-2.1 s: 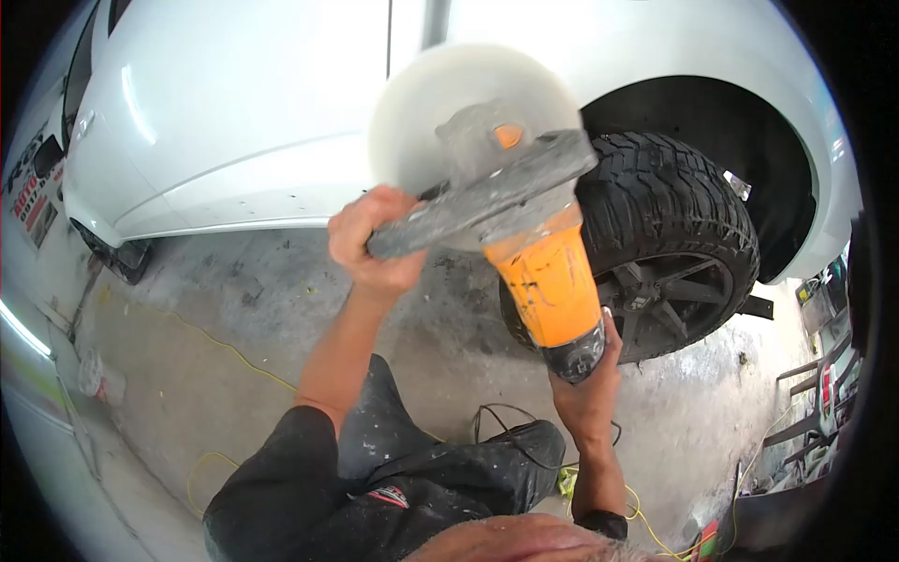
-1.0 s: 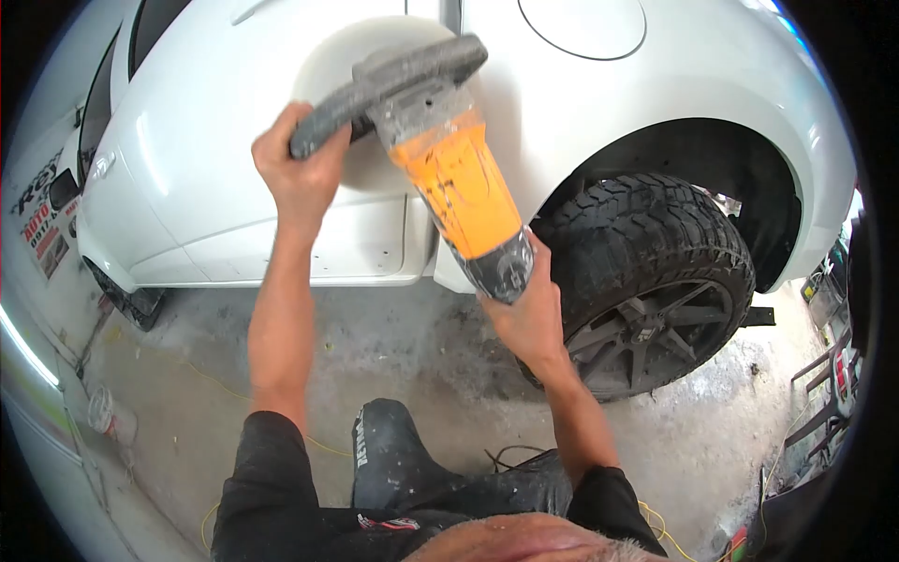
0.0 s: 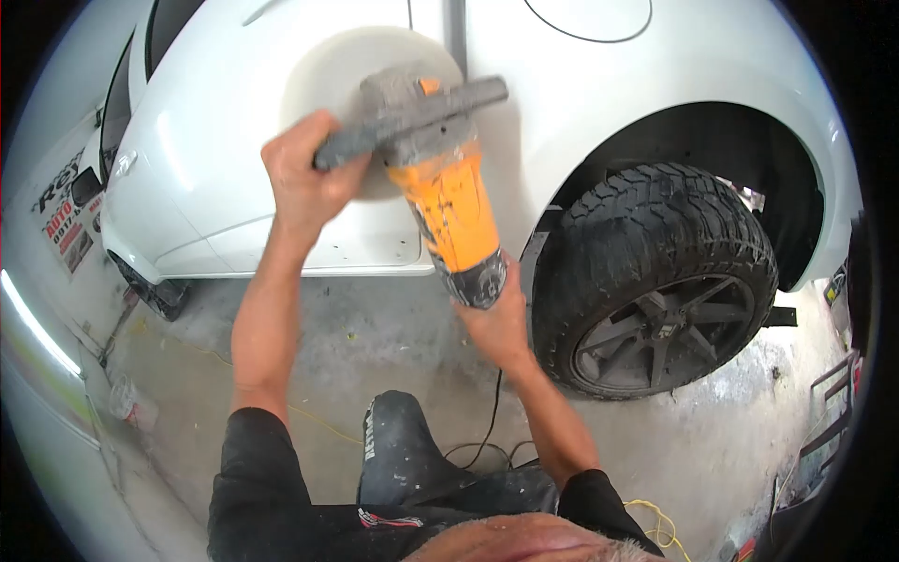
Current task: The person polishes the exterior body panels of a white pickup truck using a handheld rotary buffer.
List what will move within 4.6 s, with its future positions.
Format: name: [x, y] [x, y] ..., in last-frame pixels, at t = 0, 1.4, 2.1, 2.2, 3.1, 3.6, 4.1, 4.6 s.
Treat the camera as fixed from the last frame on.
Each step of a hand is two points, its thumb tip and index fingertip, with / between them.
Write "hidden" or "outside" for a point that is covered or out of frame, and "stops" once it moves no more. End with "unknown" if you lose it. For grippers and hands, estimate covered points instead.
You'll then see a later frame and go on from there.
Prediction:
orange and gray rotary buffer: [428, 162] [369, 47] [371, 8] outside [397, 17] [401, 222] [454, 152] [514, 177]
left hand: [348, 142]/[336, 136] [273, 54]/[267, 74] [261, 21]/[259, 31] outside/[278, 5] [308, 59]/[312, 73] [335, 241]/[331, 251] [371, 158]/[356, 158] [421, 178]/[402, 183]
right hand: [457, 299]/[493, 253] [493, 200]/[527, 129] [526, 147]/[551, 73] [569, 114]/[585, 37] [631, 161]/[624, 67] [513, 332]/[527, 263] [541, 289]/[575, 225] [573, 322]/[614, 272]

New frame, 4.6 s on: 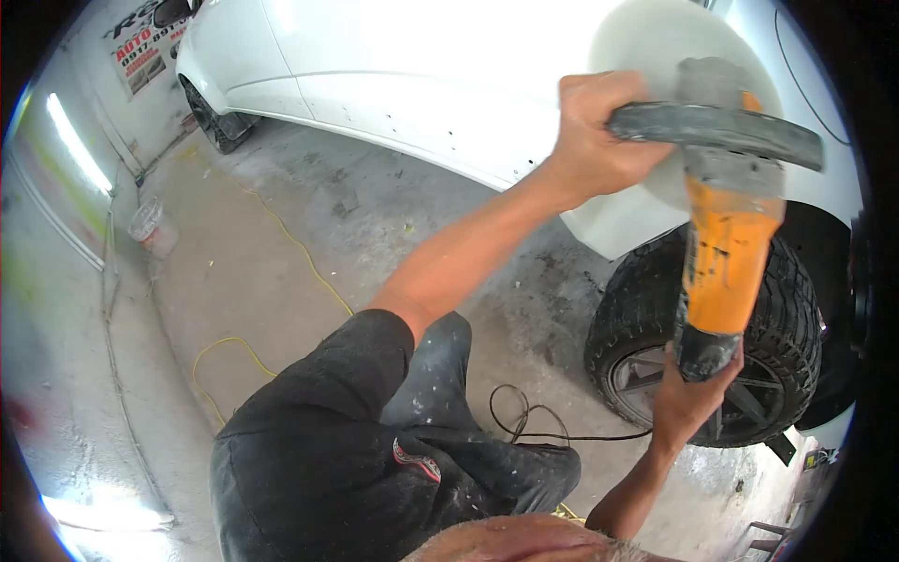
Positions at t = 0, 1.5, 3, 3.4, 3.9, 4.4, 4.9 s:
orange and gray rotary buffer: [730, 190] [581, 282] [566, 319] [568, 318] [565, 333] [605, 333] [563, 333]
left hand: [659, 126]/[643, 118] [506, 260]/[498, 242] [516, 283]/[514, 278] [523, 280]/[514, 279] [543, 310]/[526, 306] [610, 327]/[590, 333] [557, 328]/[548, 332]
right hand: [678, 352]/[737, 331] [584, 419]/[636, 379] [551, 421]/[602, 397] [552, 421]/[603, 399] [540, 420]/[588, 399] [551, 389]/[598, 382] [522, 398]/[562, 385]

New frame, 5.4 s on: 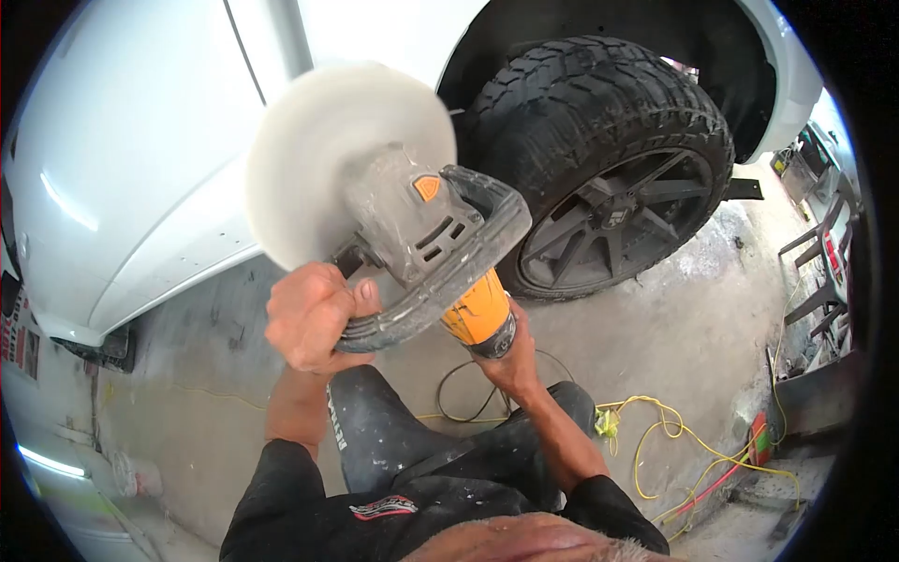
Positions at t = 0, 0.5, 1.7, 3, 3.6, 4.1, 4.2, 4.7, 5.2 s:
orange and gray rotary buffer: [435, 250] [576, 135] [389, 295] [335, 123] [384, 45] outside outside hidden hidden
left hand: [370, 277]/[360, 293] [508, 95]/[489, 57] [330, 311]/[318, 324] [182, 149]/[161, 165] unknown
right hand: [467, 345]/[503, 295] [536, 291]/[595, 245] [466, 381]/[487, 331] [419, 303]/[478, 227] [441, 359]/[542, 267] [416, 425]/[622, 265] [332, 393]/[583, 208] [316, 215]/[627, 103] [562, 109]/[738, 125]

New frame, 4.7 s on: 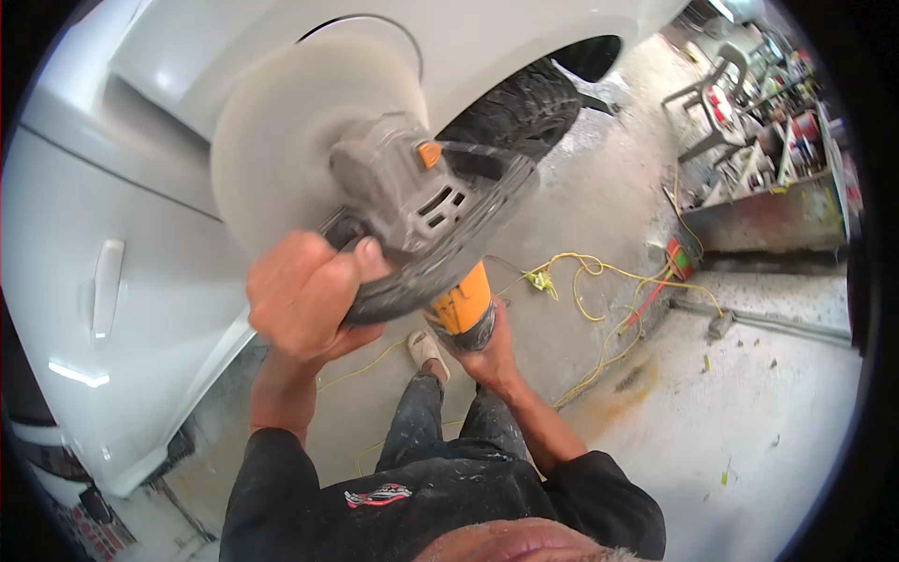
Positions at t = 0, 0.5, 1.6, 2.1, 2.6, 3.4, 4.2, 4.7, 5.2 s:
orange and gray rotary buffer: [421, 225] [480, 206] [548, 190] [621, 140] [554, 183] [560, 121] [600, 90] [673, 37] [413, 167]
left hand: [372, 239]/[350, 270] [465, 197]/[443, 218] [584, 183]/[593, 178] [660, 114]/[666, 106] [589, 157]/[598, 165] [591, 89]/[581, 84] [623, 36]/[629, 46] outside [240, 234]/[219, 255]
right hand: [444, 340]/[476, 288] [467, 325]/[503, 287] [513, 304]/[528, 272] [568, 231]/[583, 211] [533, 303]/[549, 262] [561, 260]/[586, 208] [592, 238]/[612, 189] [644, 178]/[657, 140] [539, 293]/[550, 199]

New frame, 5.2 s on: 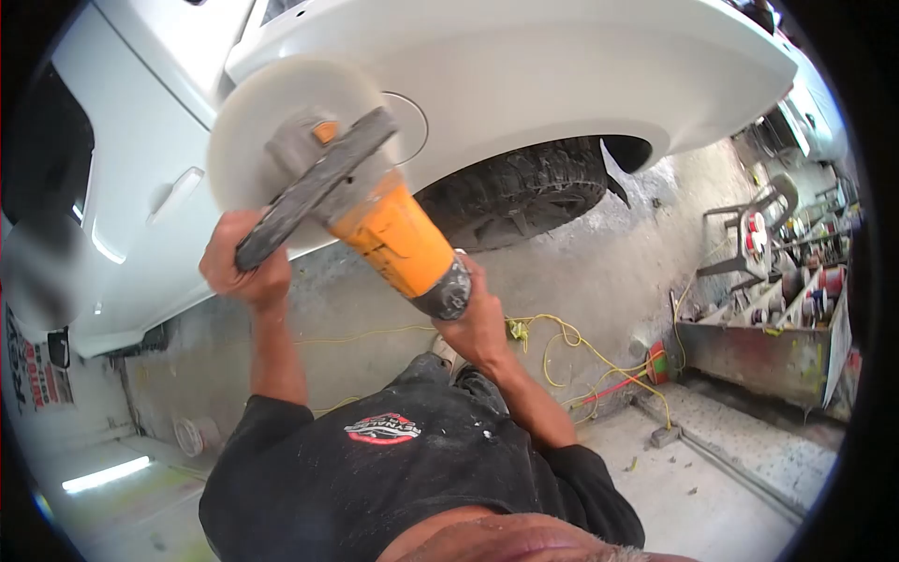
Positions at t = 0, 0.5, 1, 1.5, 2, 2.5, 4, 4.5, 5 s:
orange and gray rotary buffer: [358, 208] [544, 125] [662, 101] [509, 202] [591, 198] [532, 215] [607, 215] [651, 227] [628, 200]
left hand: [271, 215]/[261, 221] [505, 70]/[481, 79] [670, 51]/[659, 36] [500, 178]/[489, 185] [595, 174]/[588, 166] [533, 189]/[525, 198] [637, 230]/[650, 225] [688, 208]/[692, 206] [659, 222]/[669, 213]
right hand: [436, 309]/[464, 251] [523, 271]/[568, 233] [604, 223]/[638, 202] [488, 307]/[522, 276] [527, 292]/[561, 274] [499, 315]/[533, 287] [557, 298]/[566, 272] [604, 271]/[607, 263] [572, 290]/[584, 270]

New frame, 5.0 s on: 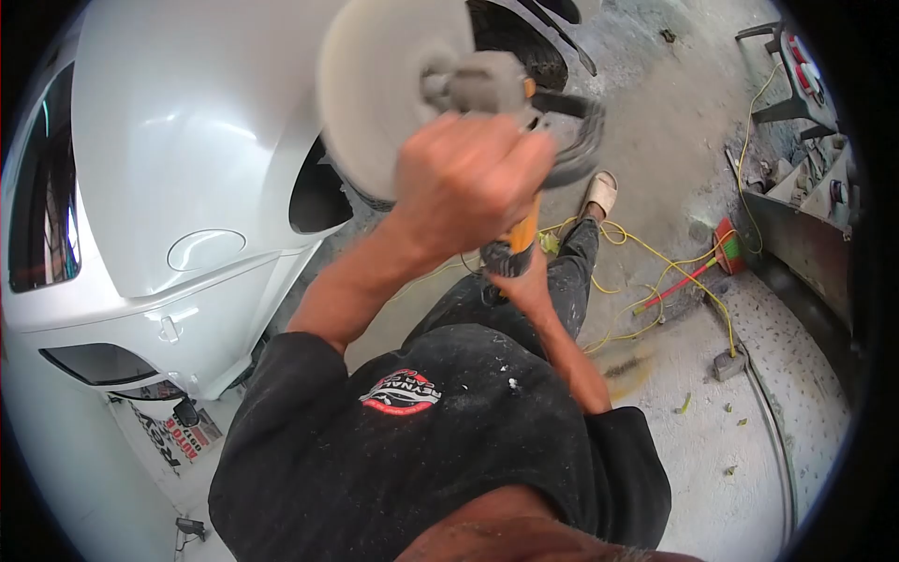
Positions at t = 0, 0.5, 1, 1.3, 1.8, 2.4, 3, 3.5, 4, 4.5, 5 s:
orange and gray rotary buffer: [499, 119] [454, 143] [342, 201] [251, 297] [252, 261] outside [183, 257] hidden hidden hidden [93, 177]
left hand: [518, 174]/[516, 159] [420, 234]/[393, 251] [265, 313]/[243, 310] [206, 368]/[207, 367] [173, 350]/[183, 361] unknown
right hand: [485, 269]/[506, 227] [486, 278]/[514, 231] [451, 291]/[476, 231] [376, 301]/[362, 243] [408, 288]/[397, 218] [549, 144]/[609, 64] [363, 293]/[353, 203] [632, 97]/[659, 9] unknown

